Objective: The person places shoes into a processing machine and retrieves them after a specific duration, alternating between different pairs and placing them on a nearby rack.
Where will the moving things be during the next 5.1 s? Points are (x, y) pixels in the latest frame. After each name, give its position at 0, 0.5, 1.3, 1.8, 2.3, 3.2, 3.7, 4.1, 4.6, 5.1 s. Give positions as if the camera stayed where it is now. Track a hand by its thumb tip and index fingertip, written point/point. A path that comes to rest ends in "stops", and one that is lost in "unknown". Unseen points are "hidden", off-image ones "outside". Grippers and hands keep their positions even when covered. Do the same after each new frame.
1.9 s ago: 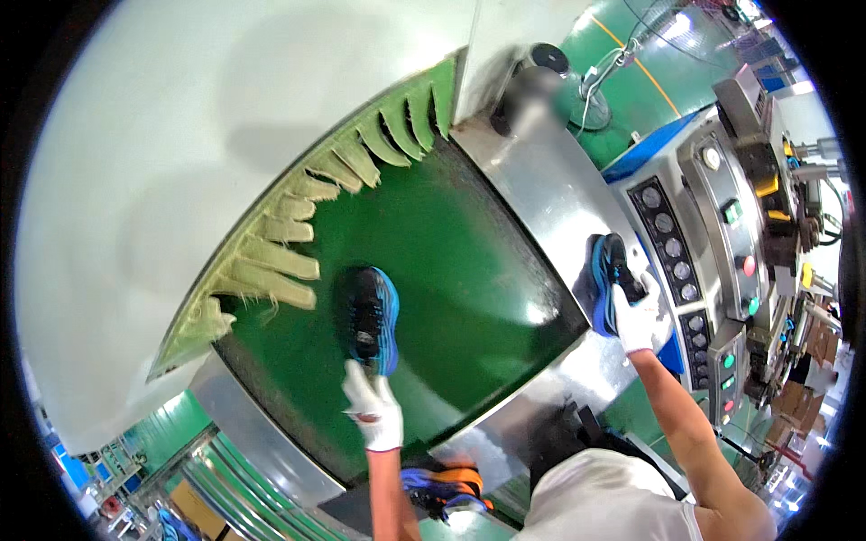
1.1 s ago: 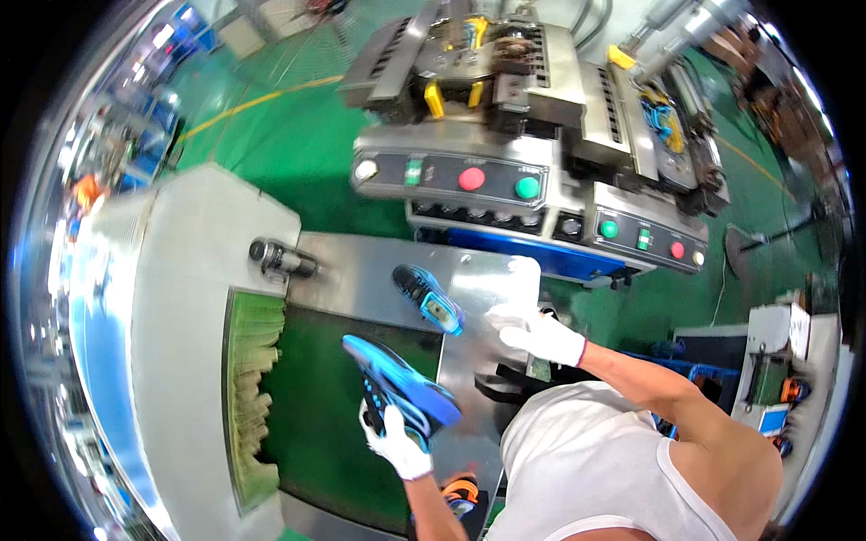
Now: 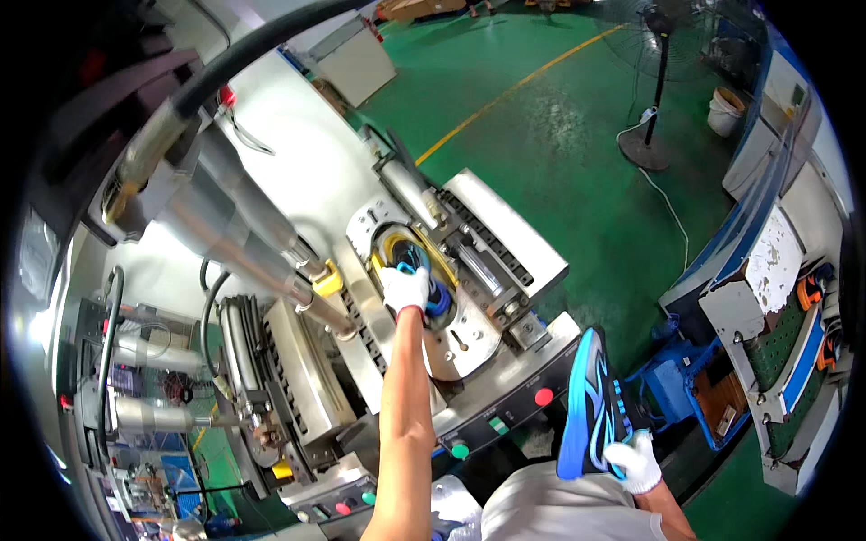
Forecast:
black and blue sneaker: (403, 536) (403, 536) (403, 536) (403, 536) (403, 524) (697, 486) (810, 402) (819, 401) stops
black and blue sneaker: (595, 410) (391, 298) (408, 279) (349, 425) stops
black and blue sneaker: (421, 277) (426, 482) outside outside outside (646, 505) (815, 353) (807, 360) stops
left hand: (416, 273)/(388, 274) (432, 509)/(396, 490) outside outside outside (608, 514)/(596, 485) (781, 350)/(784, 310) (706, 421)/(706, 396) outside (506, 538)/(509, 533)
right hand: (603, 453)/(601, 445) (414, 286)/(424, 282) (414, 266)/(426, 252) (467, 455)/(435, 434) (422, 537)/(418, 513) (684, 503)/(691, 480) (800, 405)/(812, 402) (776, 389)/(797, 366) (571, 469)/(558, 445) (514, 509)/(499, 494)

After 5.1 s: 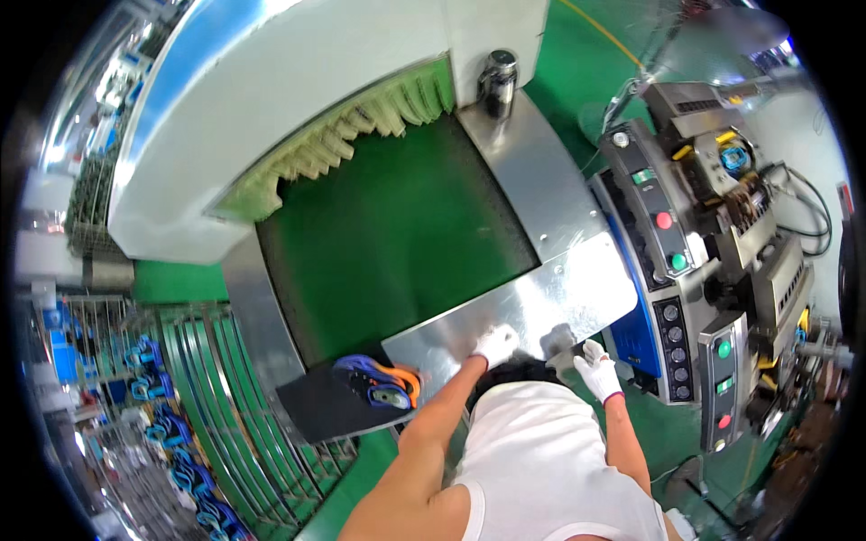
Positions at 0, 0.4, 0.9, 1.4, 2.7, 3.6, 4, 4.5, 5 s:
black, purple and orange sneaker: (379, 383) (379, 383) (379, 383) (379, 383) (375, 377) (385, 377) (379, 376) (394, 372) (389, 381)
left hand: (515, 339)/(513, 339) (480, 326)/(483, 328) (512, 356)/(505, 352) (443, 419)/(431, 416) (380, 370)/(363, 365) (368, 367)/(351, 368) (366, 367)/(348, 370) (355, 359)/(345, 362) (388, 336)/(382, 336)
right hand: (576, 362)/(588, 342) (580, 348)/(592, 330) (618, 467)/(596, 437) (587, 484)/(556, 480) (515, 336)/(524, 322) (508, 342)/(511, 329) (507, 341)/(509, 328) (499, 334)/(501, 321) (542, 313)/(546, 307)

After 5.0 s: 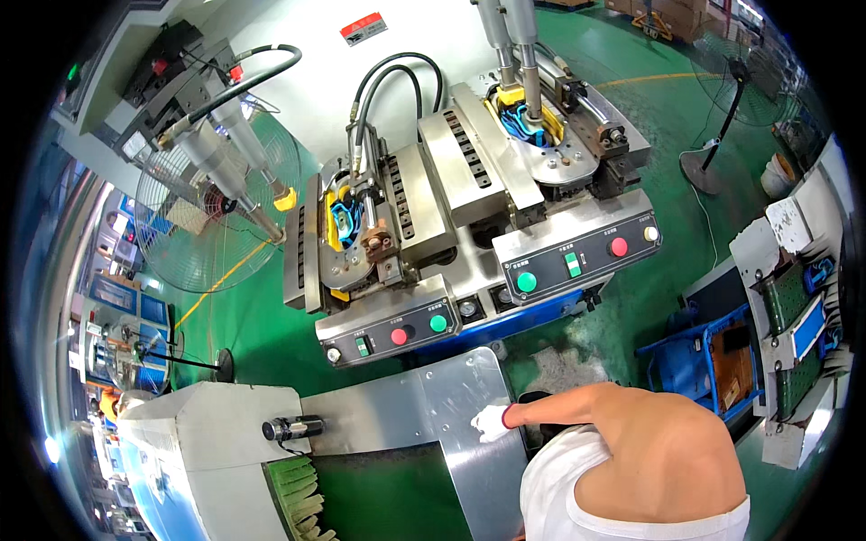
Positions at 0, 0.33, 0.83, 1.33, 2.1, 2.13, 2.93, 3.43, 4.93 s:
black and blue sneaker: (522, 123) (522, 123) (522, 123) (522, 123) (522, 123) (522, 123) (522, 123) (522, 123) (642, 265)
black and blue sneaker: hidden hidden hidden hidden hidden hidden outside (450, 408) (523, 360)
black and blue sneaker: hidden hidden hidden hidden hidden hidden outside (428, 435) (446, 426)
right hand: (481, 441)/(480, 431) (495, 442)/(488, 428) (494, 433)/(477, 426) (487, 434)/(467, 427) (522, 434)/(509, 423) (521, 439)/(509, 427) (527, 474)/(510, 461) (584, 345)/(577, 327) (644, 290)/(643, 287)

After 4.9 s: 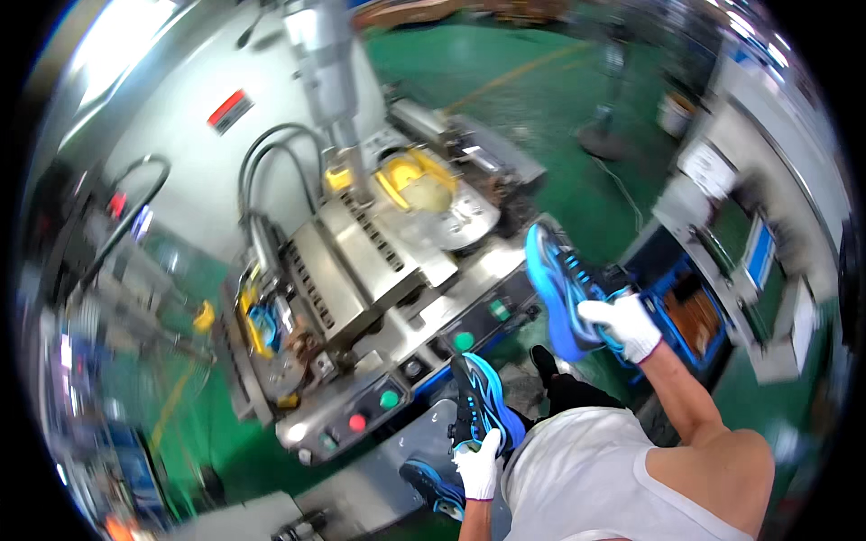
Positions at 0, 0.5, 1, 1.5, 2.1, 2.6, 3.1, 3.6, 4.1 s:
black and blue sneaker: (571, 293) (757, 320) (780, 272) (784, 258) stops
black and blue sneaker: (265, 325) (265, 325) (265, 325) (265, 325) (265, 325) (290, 297) (258, 346) (593, 347) (762, 319)
black and blue sneaker: (484, 406) (697, 300) (747, 212) stops
black and blue sneaker: (436, 488) (436, 488) (436, 488) (436, 488) (411, 491) (413, 486) (409, 489) (505, 443) (735, 241)
left hand: (496, 434)/(476, 428) (681, 332)/(661, 312) (746, 226)/(728, 201) (495, 438)/(486, 438) (440, 480)/(422, 493) (449, 478)/(429, 489) (442, 483)/(421, 494) (494, 462)/(470, 449) (716, 269)/(704, 235)
right hand: (581, 303)/(578, 299) (742, 338)/(737, 339) (772, 267)/(776, 275) (610, 324)/(603, 302) (328, 383)/(317, 344) (276, 305)/(282, 298) (253, 345)/(255, 347) (599, 358)/(604, 360) (757, 323)/(766, 329)

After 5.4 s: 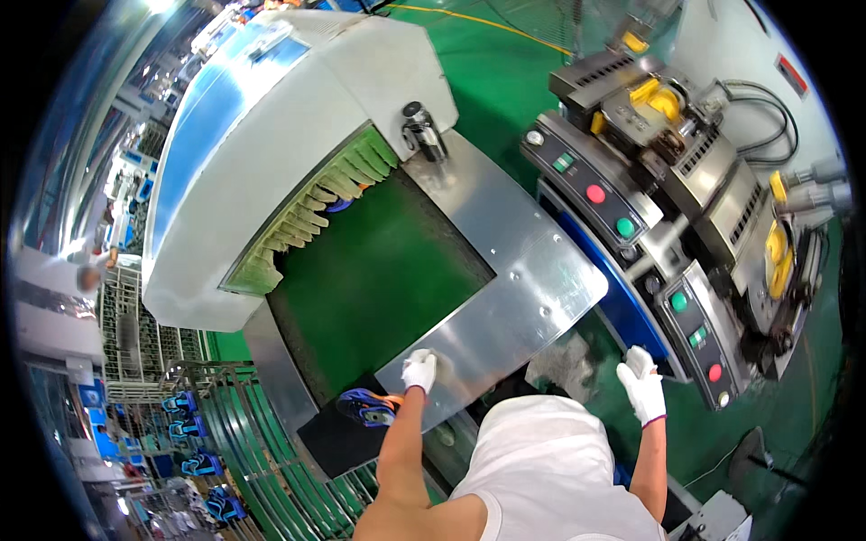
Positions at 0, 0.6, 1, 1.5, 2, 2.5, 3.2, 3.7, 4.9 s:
black, purple and orange sneaker: (338, 204) (350, 200) (376, 204) (474, 300) (638, 244) (670, 78) (664, 112) (648, 95) hidden
left hand: (431, 354)/(427, 351) (361, 195)/(347, 193) (380, 209)/(368, 210) (474, 330)/(470, 307) (608, 167)/(613, 131) (562, 259)/(553, 239) (536, 282)/(525, 277) (510, 358)/(500, 357) (278, 257)/(271, 258)
right hand: (622, 372)/(636, 349) (638, 474)/(638, 485) (630, 405)/(640, 403) (491, 325)/(484, 291) (637, 268)/(620, 260) (657, 90)/(659, 91) (661, 112)/(671, 116) (637, 95)/(653, 94) (647, 368)/(668, 350)

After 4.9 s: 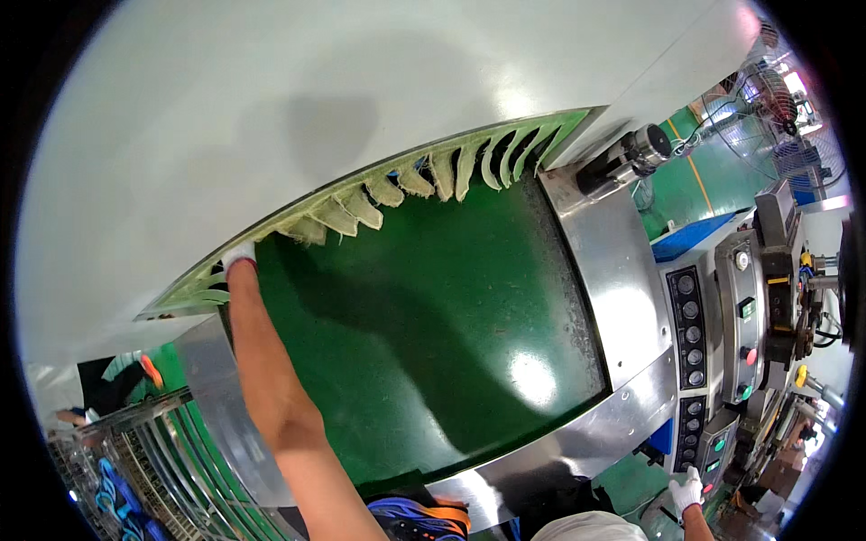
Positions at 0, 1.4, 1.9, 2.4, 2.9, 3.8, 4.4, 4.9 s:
black and blue sneaker: hidden (754, 504) (780, 487) (772, 418) (799, 448) (799, 448) hidden hidden
black and blue sneaker: hidden hidden hidden hidden hidden (599, 285) (454, 196) (415, 212)
left hand: (246, 229)/(233, 224) (722, 464)/(716, 462) (751, 497)/(771, 480) (679, 480)/(679, 443) (699, 462)/(719, 421) (718, 462)/(718, 402) (428, 205)/(407, 186) (400, 199)/(389, 184)
right hand: (672, 482)/(688, 468) (686, 504)/(700, 463) (761, 476)/(754, 474) (767, 400)/(762, 403) (709, 447)/(736, 431) (646, 485)/(632, 484) (655, 481)/(646, 485) (641, 530)/(641, 529)

